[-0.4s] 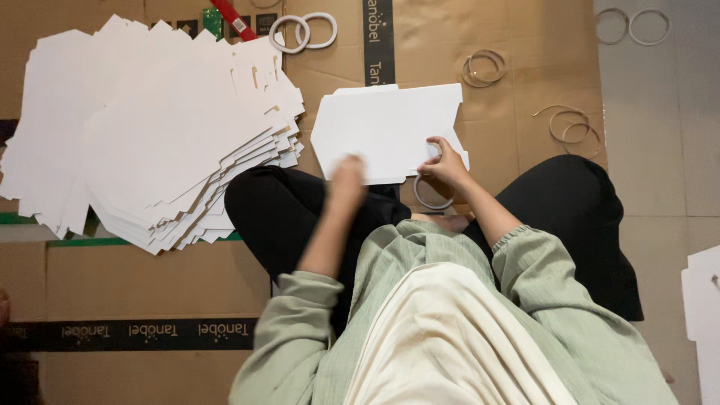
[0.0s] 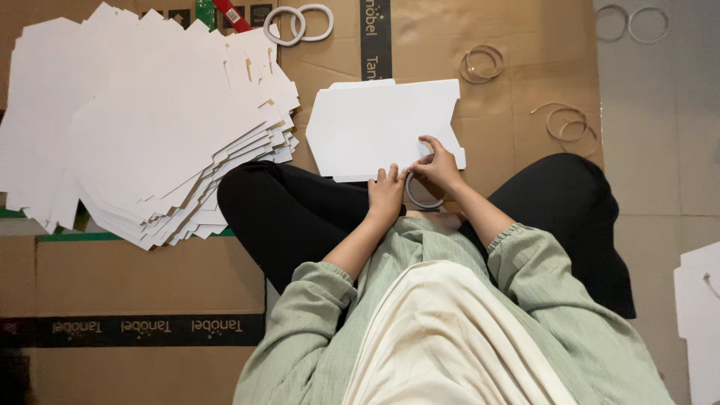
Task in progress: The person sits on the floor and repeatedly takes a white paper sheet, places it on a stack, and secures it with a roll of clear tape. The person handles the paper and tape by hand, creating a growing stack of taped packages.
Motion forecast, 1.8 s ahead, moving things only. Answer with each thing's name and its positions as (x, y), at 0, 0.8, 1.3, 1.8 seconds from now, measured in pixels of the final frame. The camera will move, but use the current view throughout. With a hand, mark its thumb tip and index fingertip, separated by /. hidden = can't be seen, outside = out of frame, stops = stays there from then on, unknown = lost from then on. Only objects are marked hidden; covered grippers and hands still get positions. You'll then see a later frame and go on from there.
roll of clear tape: (425, 190) (472, 182) (493, 168) (446, 94)
left hand: (398, 187)/(407, 169) (402, 185)/(405, 167) (449, 181)/(461, 161) (410, 124)/(417, 109)
right hand: (411, 168)/(418, 140) (471, 159)/(474, 159) (463, 152)/(460, 154) (431, 76)/(428, 70)

